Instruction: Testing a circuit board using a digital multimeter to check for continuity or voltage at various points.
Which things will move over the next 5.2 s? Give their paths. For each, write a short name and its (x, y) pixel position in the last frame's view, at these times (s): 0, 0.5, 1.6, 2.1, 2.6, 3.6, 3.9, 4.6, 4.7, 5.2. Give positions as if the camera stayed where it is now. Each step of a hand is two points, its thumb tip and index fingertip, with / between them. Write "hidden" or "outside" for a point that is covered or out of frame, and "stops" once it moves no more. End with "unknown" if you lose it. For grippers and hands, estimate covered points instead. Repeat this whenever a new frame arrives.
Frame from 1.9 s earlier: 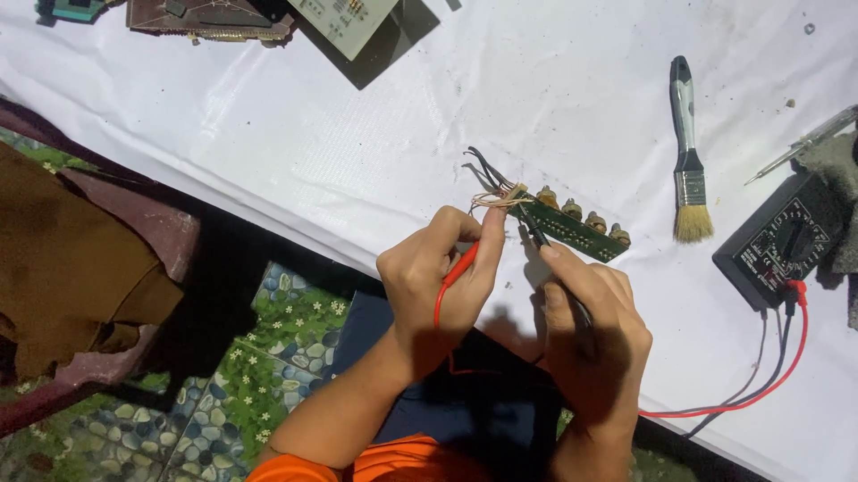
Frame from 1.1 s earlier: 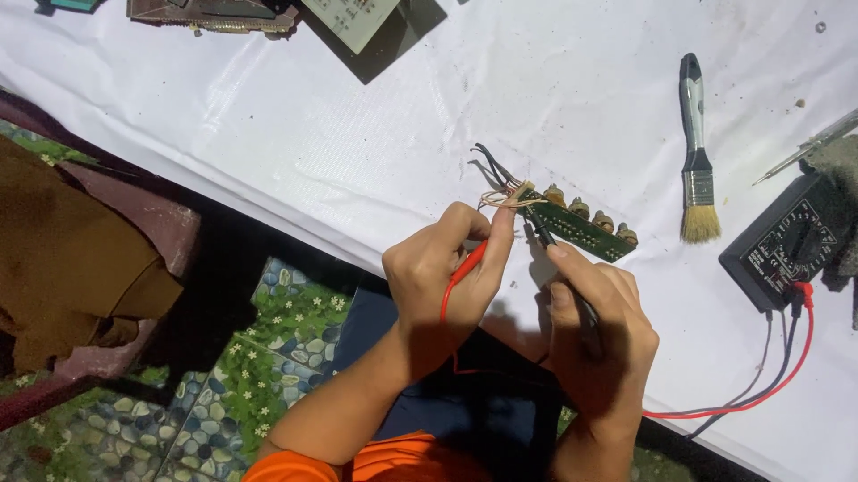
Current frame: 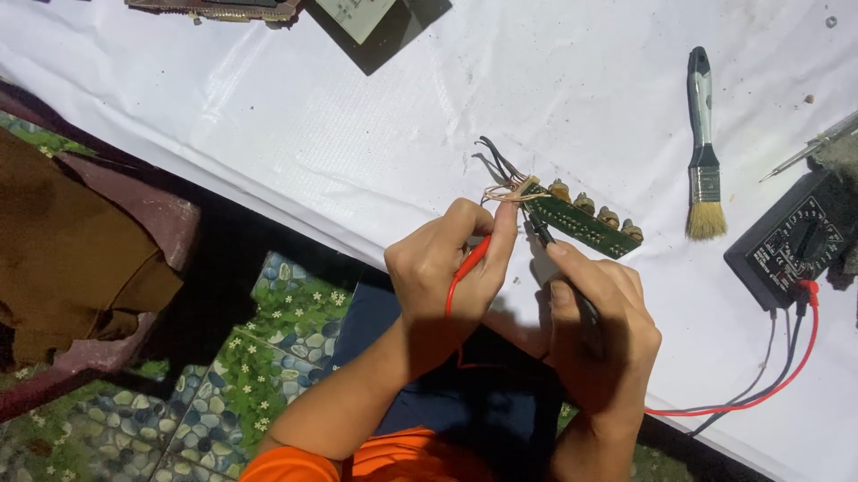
left hand: (509, 201)/(486, 243) (509, 198)/(487, 244) (507, 202)/(486, 246) (507, 200)/(486, 244) (508, 199)/(490, 241) (509, 202)/(487, 245) (503, 203)/(502, 225) (506, 202)/(509, 212) (502, 206)/(508, 215) (501, 200)/(514, 205)

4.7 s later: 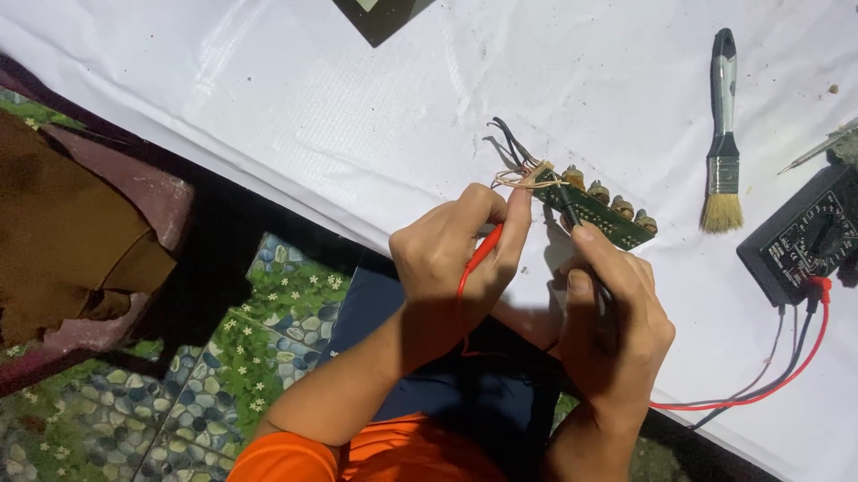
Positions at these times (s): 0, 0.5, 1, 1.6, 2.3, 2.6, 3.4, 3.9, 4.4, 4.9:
left hand: (516, 192)/(522, 202) (514, 185)/(530, 191) (522, 183)/(530, 186) (488, 188)/(534, 184) (526, 184)/(525, 199) (522, 186)/(528, 191) (527, 184)/(520, 202) (525, 184)/(527, 191) (530, 180)/(528, 194) (518, 177)/(542, 173)

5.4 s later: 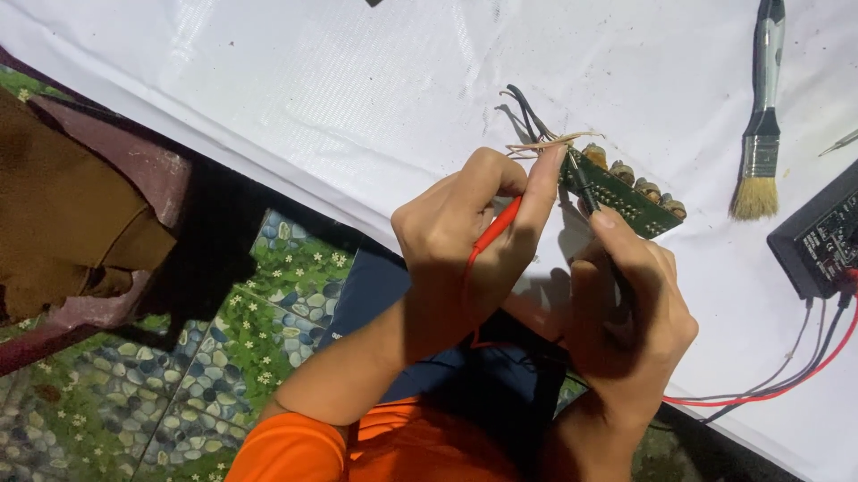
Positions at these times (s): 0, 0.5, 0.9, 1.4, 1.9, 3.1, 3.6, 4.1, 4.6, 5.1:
left hand: (540, 156)/(556, 157) (554, 151)/(529, 199) (557, 146)/(543, 180) (532, 145)/(568, 141) (555, 147)/(539, 185) (557, 144)/(529, 198) (557, 143)/(525, 202) (553, 144)/(525, 203) (550, 150)/(517, 204) (551, 154)/(513, 210)

